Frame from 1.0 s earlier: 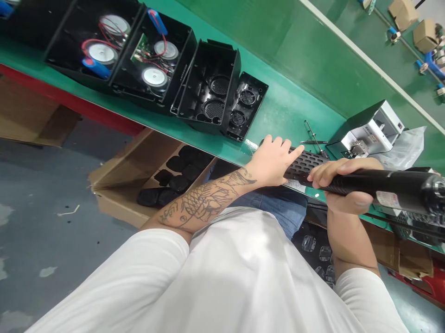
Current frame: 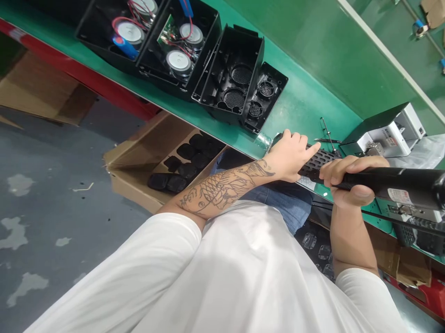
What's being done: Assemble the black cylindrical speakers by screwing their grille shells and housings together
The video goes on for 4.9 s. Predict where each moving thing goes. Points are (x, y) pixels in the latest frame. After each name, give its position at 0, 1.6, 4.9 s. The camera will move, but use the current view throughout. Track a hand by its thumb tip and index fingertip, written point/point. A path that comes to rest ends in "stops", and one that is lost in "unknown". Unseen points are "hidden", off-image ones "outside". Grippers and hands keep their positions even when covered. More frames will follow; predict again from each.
black cylindrical speaker: (305, 159) (307, 160) (297, 205)
black electric screwdriver: (391, 185) (388, 197) hidden
left hand: (297, 174)/(316, 144) (282, 172)/(291, 137) (277, 197)/(275, 178)
right hand: (356, 186)/(344, 177) outside/(418, 181) unknown

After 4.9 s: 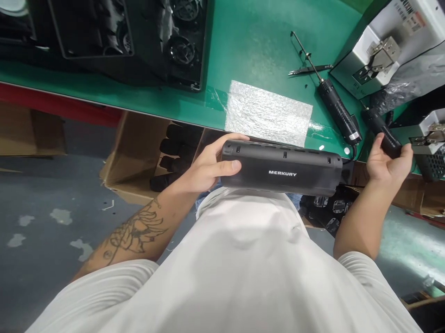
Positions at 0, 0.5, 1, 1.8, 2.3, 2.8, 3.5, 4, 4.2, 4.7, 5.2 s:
black cylindrical speaker: (282, 167) (284, 171) (272, 167) (261, 172) (307, 175) (306, 187) (281, 184) (269, 175) (263, 175) (276, 171) (262, 165)
black electric screwdriver: hidden hidden (380, 133) (373, 139) stops
small white sticker: hidden hidden hidden hidden (273, 196) (270, 209) (251, 205) (223, 196) hidden hidden hidden
left hand: (246, 165)/(248, 142) (249, 175)/(250, 141) (249, 169)/(244, 141) (261, 192)/(254, 141) (262, 209)/(268, 157) (255, 215)/(260, 172) (238, 218)/(235, 168) (225, 206)/(217, 191) (218, 199)/(218, 193) (186, 151)/(193, 145) (206, 211)/(200, 209)

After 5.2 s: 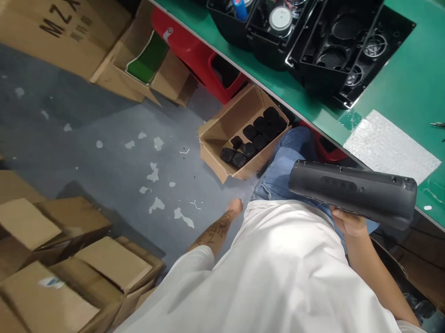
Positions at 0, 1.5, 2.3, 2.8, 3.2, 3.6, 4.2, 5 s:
black cylindrical speaker: hidden hidden hidden hidden (368, 277) (365, 272) (370, 274) (372, 259)
right hand: (331, 208)/(334, 187) (274, 140)/(269, 141) (275, 157)/(274, 156) (364, 234)/(364, 236) (358, 273)/(367, 280) (357, 267)/(370, 272) (363, 268)/(376, 275) (385, 301)/(398, 281)

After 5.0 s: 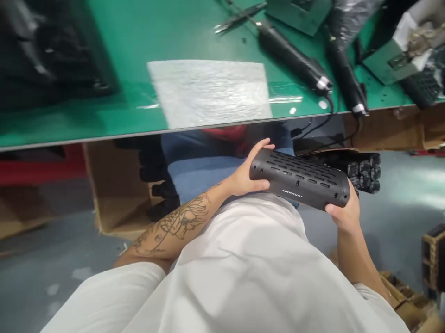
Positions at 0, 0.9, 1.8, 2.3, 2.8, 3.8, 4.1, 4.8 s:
black cylindrical speaker: (300, 179) (257, 174) (248, 176) (241, 168) (235, 159) (223, 171) (219, 172) (226, 168)
small white sticker: hidden hidden hidden hidden (259, 178) (233, 188) (220, 190) (233, 183)
left hand: (266, 188)/(268, 139) (194, 176)/(207, 149) (188, 165)/(210, 149) unknown
right hand: (323, 201)/(331, 172) (311, 171)/(288, 148) (293, 182)/(282, 149) unknown

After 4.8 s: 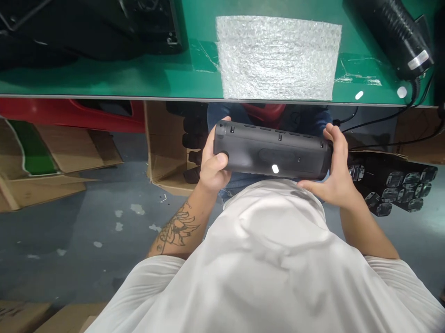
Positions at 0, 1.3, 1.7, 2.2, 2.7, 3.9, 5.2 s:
black cylindrical speaker: (273, 152) (290, 154) (287, 154) (285, 155) (291, 157) stops
small white sticker: (275, 169) (290, 170) (287, 169) (288, 169) (300, 173) (298, 169) (296, 169)
left hand: (220, 154)/(231, 121) (248, 162)/(249, 125) (247, 160)/(248, 128) (251, 161)/(249, 128) (275, 163)/(269, 126) (273, 160)/(268, 126) (270, 160)/(267, 127)
right hand: (297, 188)/(332, 123) (312, 174)/(336, 134) (311, 174)/(332, 134) (307, 171)/(324, 138) (305, 182)/(325, 149) (298, 170)/(299, 152) (297, 172)/(299, 152)

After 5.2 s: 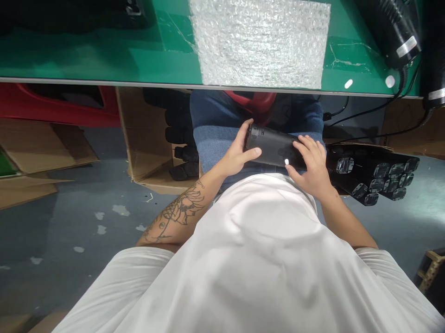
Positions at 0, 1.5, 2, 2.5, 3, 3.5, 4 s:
black electric screwdriver: (434, 56) (434, 56) (434, 56) (434, 56) (434, 56) (434, 56) (424, 60)
black cylindrical speaker: (280, 148) (282, 148) (281, 149) (283, 155) (323, 102) (283, 35) (293, 36)
small white sticker: (286, 162) (347, 138) hidden hidden hidden hidden hidden
left hand: (259, 153)/(255, 118) (257, 153)/(254, 121) (256, 153)/(254, 123) (264, 161)/(256, 130) (272, 144)/(265, 21) (246, 92)/outside (251, 81)/outside
right hand: (288, 165)/(289, 144) (349, 140)/(348, 138) (340, 146)/(339, 143) (322, 142)/(317, 156) (413, 123)/(384, 84) (391, 20)/(367, 13) (414, 78)/(434, 70)

